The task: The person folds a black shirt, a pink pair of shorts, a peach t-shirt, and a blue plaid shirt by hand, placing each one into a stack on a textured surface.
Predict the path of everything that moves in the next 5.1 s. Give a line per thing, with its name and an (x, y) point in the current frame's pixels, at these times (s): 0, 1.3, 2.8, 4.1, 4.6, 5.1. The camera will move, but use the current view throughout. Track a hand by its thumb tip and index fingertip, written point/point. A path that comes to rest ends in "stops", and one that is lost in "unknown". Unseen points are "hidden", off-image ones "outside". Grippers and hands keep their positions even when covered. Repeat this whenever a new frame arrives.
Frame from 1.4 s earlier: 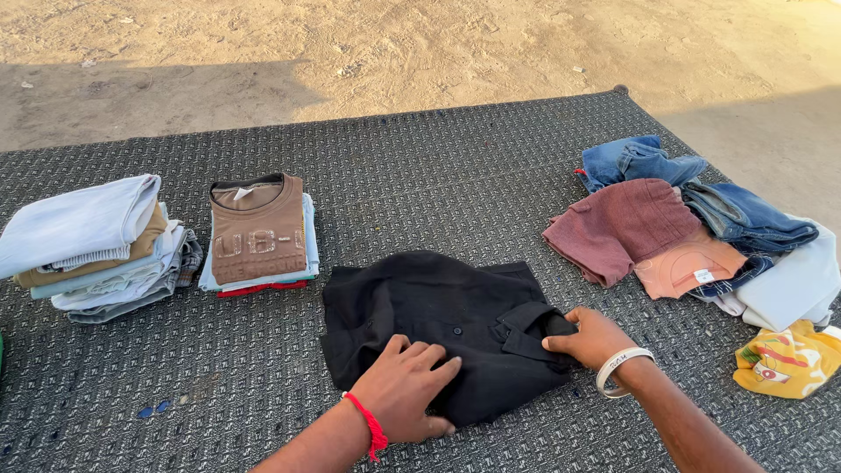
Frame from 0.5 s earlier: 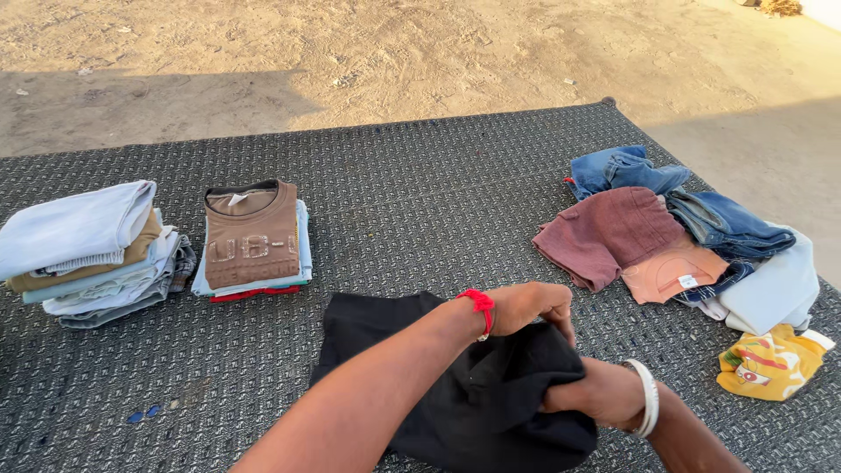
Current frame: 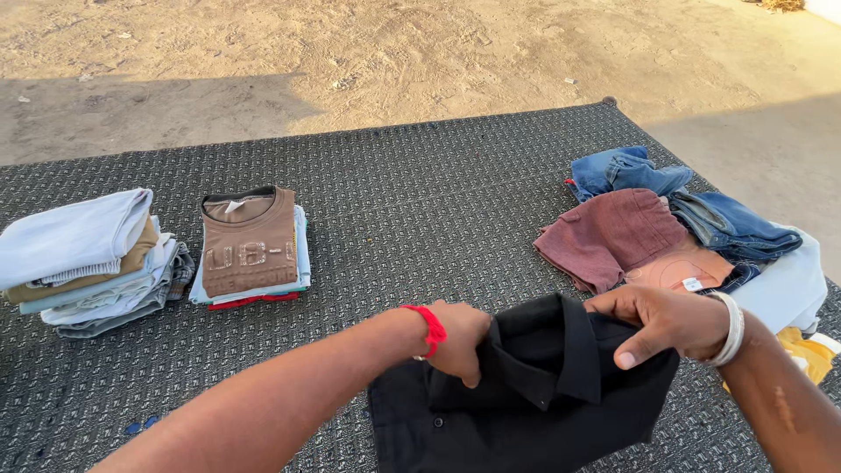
black button-up shirt: (523, 394) (430, 292) (442, 303) stops
left hand: (472, 383)/(480, 358) (359, 332)/(344, 335) (365, 216)/(356, 209) (428, 358)/(398, 292) (414, 411)/(377, 331) (414, 406)/(376, 333)
right hand: (625, 363)/(569, 339) (493, 345)/(512, 312) (501, 214)/(520, 205) (441, 358)/(472, 292) (459, 411)/(490, 329) (485, 350)/(532, 296)

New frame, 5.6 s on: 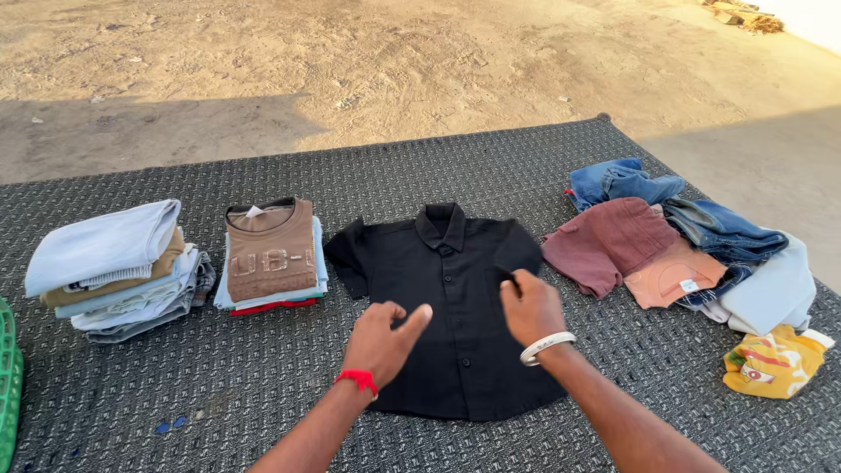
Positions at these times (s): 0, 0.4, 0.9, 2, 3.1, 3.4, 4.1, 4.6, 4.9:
black button-up shirt: (453, 313) (439, 328) (453, 321) (476, 331) (474, 330) (479, 328) (479, 333) (467, 337) (472, 339)
left hand: (427, 312)/(399, 316) (419, 299)/(417, 304) (391, 222)/(394, 234) (393, 408)/(368, 415) (427, 314)/(411, 283) (427, 313)/(411, 282) (390, 397)/(367, 392) (379, 405)/(368, 415) (376, 382)/(388, 396)
right hand: (505, 285)/(510, 291) (452, 362)/(454, 363) (513, 297)/(510, 294) (597, 387)/(565, 348) (510, 285)/(540, 259) (457, 369)/(476, 323) (448, 453)/(434, 405) outside/(391, 396) outside/(365, 459)

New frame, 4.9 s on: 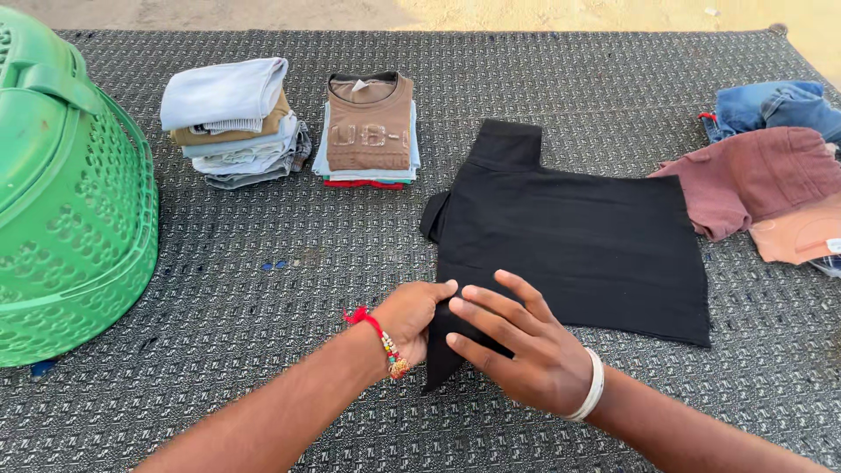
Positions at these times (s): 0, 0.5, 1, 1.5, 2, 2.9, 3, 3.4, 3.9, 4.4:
black button-up shirt: (562, 252) (571, 236) (572, 241) (575, 246) (568, 252) (571, 244) (572, 245) (566, 250) stops
left hand: (454, 279)/(464, 294) (458, 287)/(479, 255) (464, 250)/(467, 256) (482, 268)/(491, 269) (475, 287)/(453, 272) (510, 289)/(483, 236) (517, 293)/(480, 233) (524, 258)/(484, 217) (523, 257)/(494, 235) (523, 256)/(492, 235)
right hand: (478, 357)/(452, 335) (515, 246)/(500, 253) (505, 316)/(481, 235) (529, 202)/(523, 202) (503, 193)/(512, 178) (459, 240)/(466, 204) (464, 232)/(473, 193) (492, 183)/(494, 169) (511, 139)/(515, 148) (545, 86)/(547, 90)

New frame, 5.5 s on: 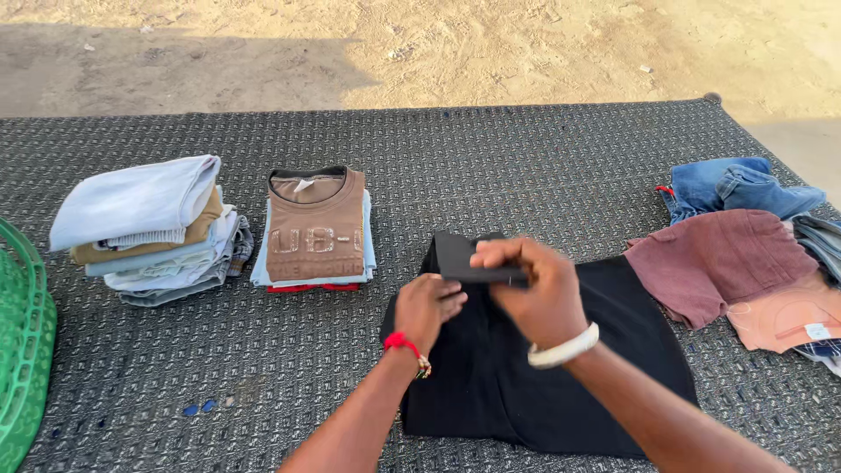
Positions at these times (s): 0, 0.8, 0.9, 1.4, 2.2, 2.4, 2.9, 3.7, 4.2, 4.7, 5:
black button-up shirt: (536, 348) (544, 352) (543, 346) (534, 347) (527, 344) (525, 342) (520, 335) (531, 335) (524, 330) (524, 316) (530, 314)
left hand: (439, 271)/(451, 274) (449, 329)/(450, 302) (458, 322)/(461, 289) (483, 336)/(466, 299) (479, 335)/(462, 297) (479, 337)/(462, 298) (488, 370)/(464, 316) (442, 421)/(458, 401) (435, 397)/(447, 378) (433, 340)/(426, 321) (434, 323)/(420, 329)
right hand: (493, 285)/(491, 265) (473, 406)/(471, 389) (493, 342)/(486, 333) (602, 279)/(637, 259) (607, 257)/(616, 239) (530, 323)/(533, 284) (595, 356)/(613, 320) (569, 419)/(545, 381) (655, 390)/(646, 380) (650, 343)/(658, 346) (649, 342)/(661, 345)

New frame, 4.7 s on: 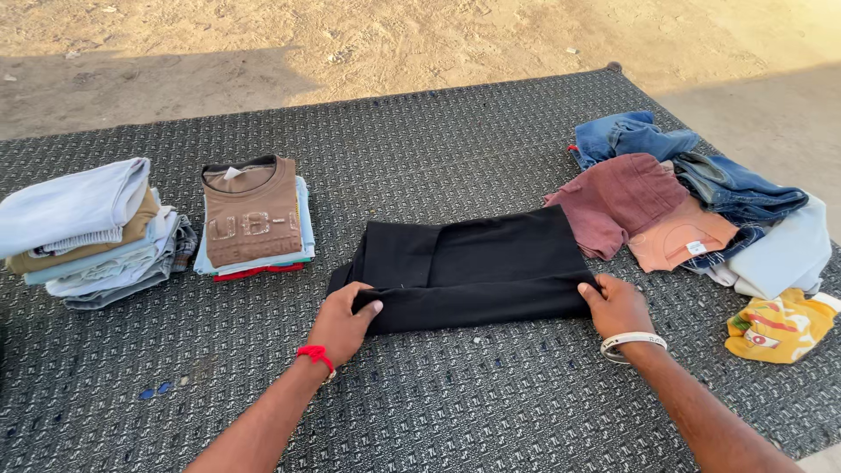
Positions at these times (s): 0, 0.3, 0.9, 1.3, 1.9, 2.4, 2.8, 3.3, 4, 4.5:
black button-up shirt: (467, 276) (473, 274) (470, 274) (461, 277) (475, 286) (476, 292) (468, 292) (462, 298) (464, 287) (460, 282)
left hand: (381, 305)/(375, 290) (384, 293)/(373, 300) (435, 288)/(423, 256) (431, 294)/(409, 266) (392, 247)/(400, 225) (381, 285)/(389, 282) (428, 263)/(421, 246) (431, 287)/(417, 259) (431, 280)/(418, 250) (433, 278)/(421, 247)
right hand: (582, 288)/(591, 291) (581, 287)/(593, 289) (456, 317)/(455, 279) (551, 280)/(588, 253) (539, 232)/(534, 209) (571, 273)/(565, 271) (490, 268)/(482, 251) (530, 270)/(560, 245) (564, 250)/(586, 255) (568, 238)/(585, 238)

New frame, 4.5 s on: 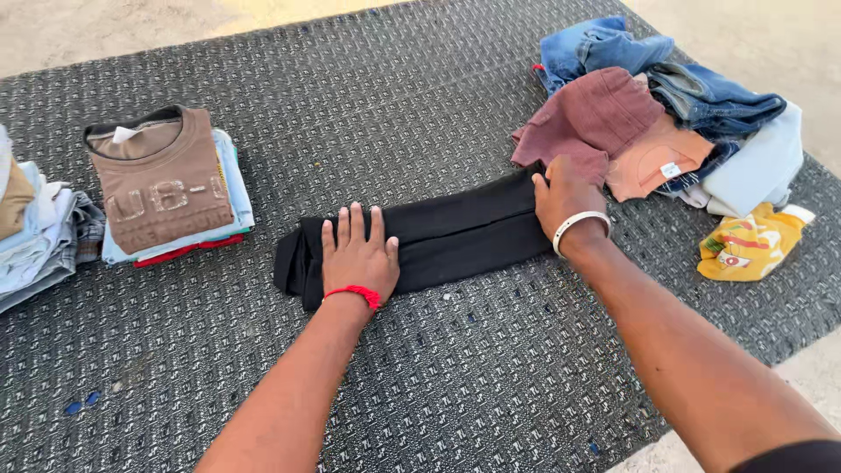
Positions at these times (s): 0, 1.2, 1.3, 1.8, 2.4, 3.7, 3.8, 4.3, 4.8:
black button-up shirt: (423, 240) (386, 259) (391, 259) (397, 255) (399, 254) (439, 255) (440, 253) (425, 232) (355, 267)
left hand: (392, 239)/(374, 206) (459, 250)/(431, 213) (448, 251)/(423, 218) (367, 252)/(340, 216) (318, 248)/(308, 247) (453, 263)/(421, 222) (448, 263)/(421, 223) (392, 208)/(389, 200) (303, 286)/(325, 267)
right hand: (535, 179)/(553, 177) (435, 258)/(431, 209) (441, 276)/(437, 215) (459, 225)/(466, 200) (361, 247)/(358, 233) (447, 246)/(450, 215) (448, 250)/(453, 215) (479, 215)/(503, 195) (393, 275)/(382, 260)

